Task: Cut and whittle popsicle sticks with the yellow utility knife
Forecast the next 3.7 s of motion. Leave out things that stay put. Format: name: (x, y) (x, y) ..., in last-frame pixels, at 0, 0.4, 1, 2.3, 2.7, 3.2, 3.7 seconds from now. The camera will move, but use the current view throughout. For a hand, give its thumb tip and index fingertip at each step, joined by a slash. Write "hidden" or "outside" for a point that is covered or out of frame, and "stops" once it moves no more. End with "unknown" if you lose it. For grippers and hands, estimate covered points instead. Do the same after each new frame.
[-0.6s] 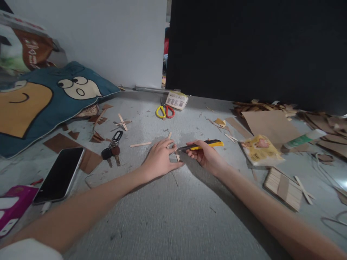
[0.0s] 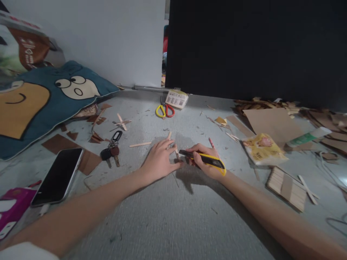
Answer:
yellow utility knife: (205, 160) (203, 163) (202, 165) (202, 166) (201, 166) (198, 165) (202, 156)
right hand: (191, 153)/(186, 154) (188, 156)/(184, 156) (187, 158)/(184, 157) (189, 159)/(183, 158) (190, 160)/(185, 159) (185, 159)/(184, 161) (188, 148)/(186, 154)

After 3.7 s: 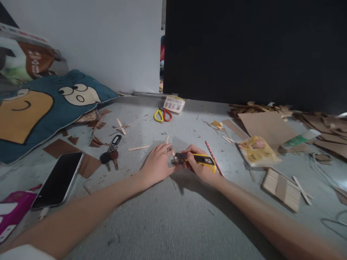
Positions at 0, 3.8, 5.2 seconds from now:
yellow utility knife: (198, 159) (216, 151) (202, 153)
right hand: (185, 151)/(183, 157) (200, 142)/(187, 150) (183, 152)/(184, 158)

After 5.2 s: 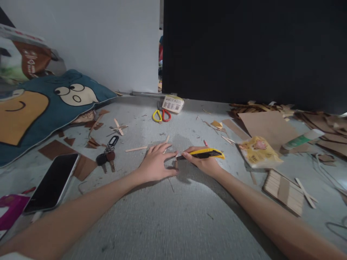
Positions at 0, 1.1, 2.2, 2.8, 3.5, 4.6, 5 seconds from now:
yellow utility knife: (202, 154) (199, 152) (199, 166) (193, 168) (193, 168) (186, 179) (186, 173)
short popsicle stick piece: hidden (176, 162) (172, 158) (172, 157) (172, 157) (171, 156) (171, 155)
right hand: (182, 153)/(184, 159) (178, 152)/(183, 160) (186, 157)/(180, 156) (182, 162)/(176, 160) (182, 161)/(177, 160) (177, 166)/(173, 171) (176, 167)/(176, 171)

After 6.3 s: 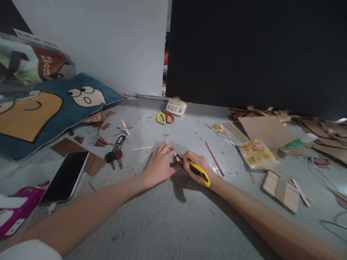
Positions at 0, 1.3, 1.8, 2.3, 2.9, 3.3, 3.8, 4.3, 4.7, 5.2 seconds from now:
yellow utility knife: (196, 170) (193, 171) (198, 152) (199, 147) (202, 146) (206, 147) (201, 147) stops
short popsicle stick piece: (176, 156) (176, 157) (175, 155) (176, 157) (177, 158) (180, 160) stops
left hand: (178, 163)/(178, 152) (178, 164)/(178, 152) (178, 164)/(178, 153) (179, 164)/(178, 155) (180, 163)/(178, 154) (183, 172)/(181, 156) stops
right hand: (184, 160)/(181, 163) (182, 164)/(183, 166) (185, 148)/(187, 155) (187, 146)/(187, 149) (191, 141)/(188, 144) (189, 148)/(189, 148) (188, 152)/(186, 156) (187, 152)/(186, 156) (185, 151)/(186, 157) (182, 153)/(186, 157)

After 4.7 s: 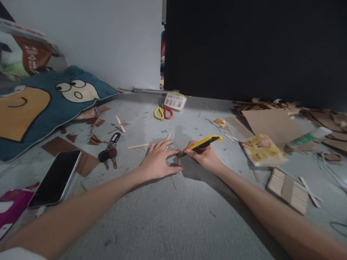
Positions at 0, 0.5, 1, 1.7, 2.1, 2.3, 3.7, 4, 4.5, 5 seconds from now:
yellow utility knife: (201, 144) (200, 143) (199, 140) (220, 169) (217, 171) (218, 172) (208, 160) (206, 143) (209, 134) (210, 133)
short popsicle stick piece: (179, 160) (179, 160) (180, 159) (190, 176) (189, 175) (189, 175) hidden hidden (187, 144) (186, 148)
left hand: (182, 171)/(180, 153) (182, 171)/(180, 155) (183, 170)/(180, 156) (193, 192)/(194, 175) (188, 190)/(191, 172) (188, 189)/(191, 172) (187, 173)/(186, 157) (186, 160)/(187, 148) (188, 153)/(190, 139) (188, 157)/(190, 143)
right hand: (183, 150)/(184, 155) (180, 151)/(184, 156) (180, 151)/(184, 154) (198, 181)/(198, 176) (197, 184)/(192, 173) (197, 185)/(194, 176) (191, 160)/(185, 162) (191, 145)/(187, 150) (197, 134)/(189, 142) (193, 132)/(189, 142)

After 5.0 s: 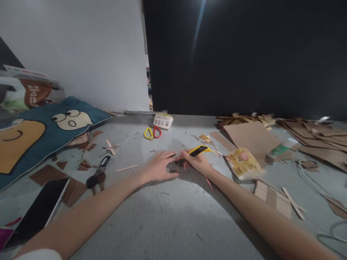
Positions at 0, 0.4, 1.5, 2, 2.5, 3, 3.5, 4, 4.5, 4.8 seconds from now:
yellow utility knife: (196, 152) (198, 158) (198, 159) (198, 159) (199, 162) (199, 163) (199, 164) (201, 165) (203, 169) (201, 170)
left hand: (179, 177)/(180, 161) (177, 179)/(180, 166) (181, 179)/(181, 167) (182, 176)/(179, 164) (184, 178)/(180, 162) (185, 177)/(180, 162) (185, 179)/(181, 165) (179, 174)/(177, 160) (176, 168)/(169, 159) (175, 166)/(173, 165)
right hand: (179, 152)/(179, 161) (178, 156)/(179, 166) (178, 156)/(179, 166) (178, 156)/(180, 166) (180, 156)/(184, 168) (181, 156)/(185, 168) (181, 156)/(182, 167) (184, 155)/(182, 162) (189, 159)/(180, 161) (184, 160)/(178, 163)

